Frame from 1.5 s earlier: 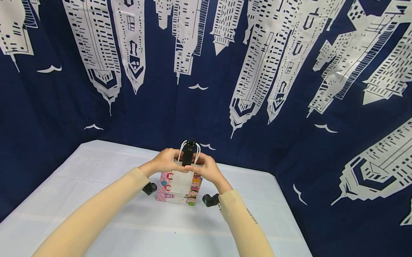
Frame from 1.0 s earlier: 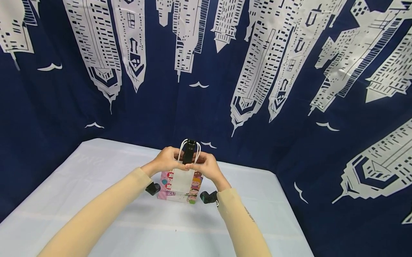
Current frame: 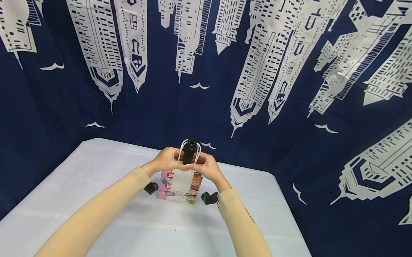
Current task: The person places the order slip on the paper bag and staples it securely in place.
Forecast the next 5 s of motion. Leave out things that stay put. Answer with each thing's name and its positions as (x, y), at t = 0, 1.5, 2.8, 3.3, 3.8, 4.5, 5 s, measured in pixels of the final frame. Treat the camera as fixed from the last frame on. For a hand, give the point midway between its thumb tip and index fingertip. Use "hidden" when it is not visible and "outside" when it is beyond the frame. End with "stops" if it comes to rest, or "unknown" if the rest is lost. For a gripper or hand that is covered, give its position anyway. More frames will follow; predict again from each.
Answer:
left hand: (193, 164) (193, 163) (190, 161) (190, 159) (192, 145) (198, 148) (199, 142)

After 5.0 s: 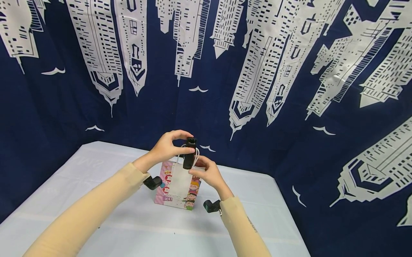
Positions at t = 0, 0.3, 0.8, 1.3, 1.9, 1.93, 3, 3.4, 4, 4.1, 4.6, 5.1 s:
black stapler: (189, 153) (189, 151) (184, 149) (174, 154) (164, 164) (163, 164) (149, 180) (147, 186) (143, 194) (143, 196) (142, 202) (142, 204)
left hand: (197, 144) (196, 140) (190, 134) (181, 137) (171, 146) (171, 147) (157, 163) (155, 169) (153, 178) (153, 179) (151, 186) (151, 189)
right hand: (195, 165) (199, 164) (212, 164) (218, 172) (219, 179) (219, 179) (219, 183) stops

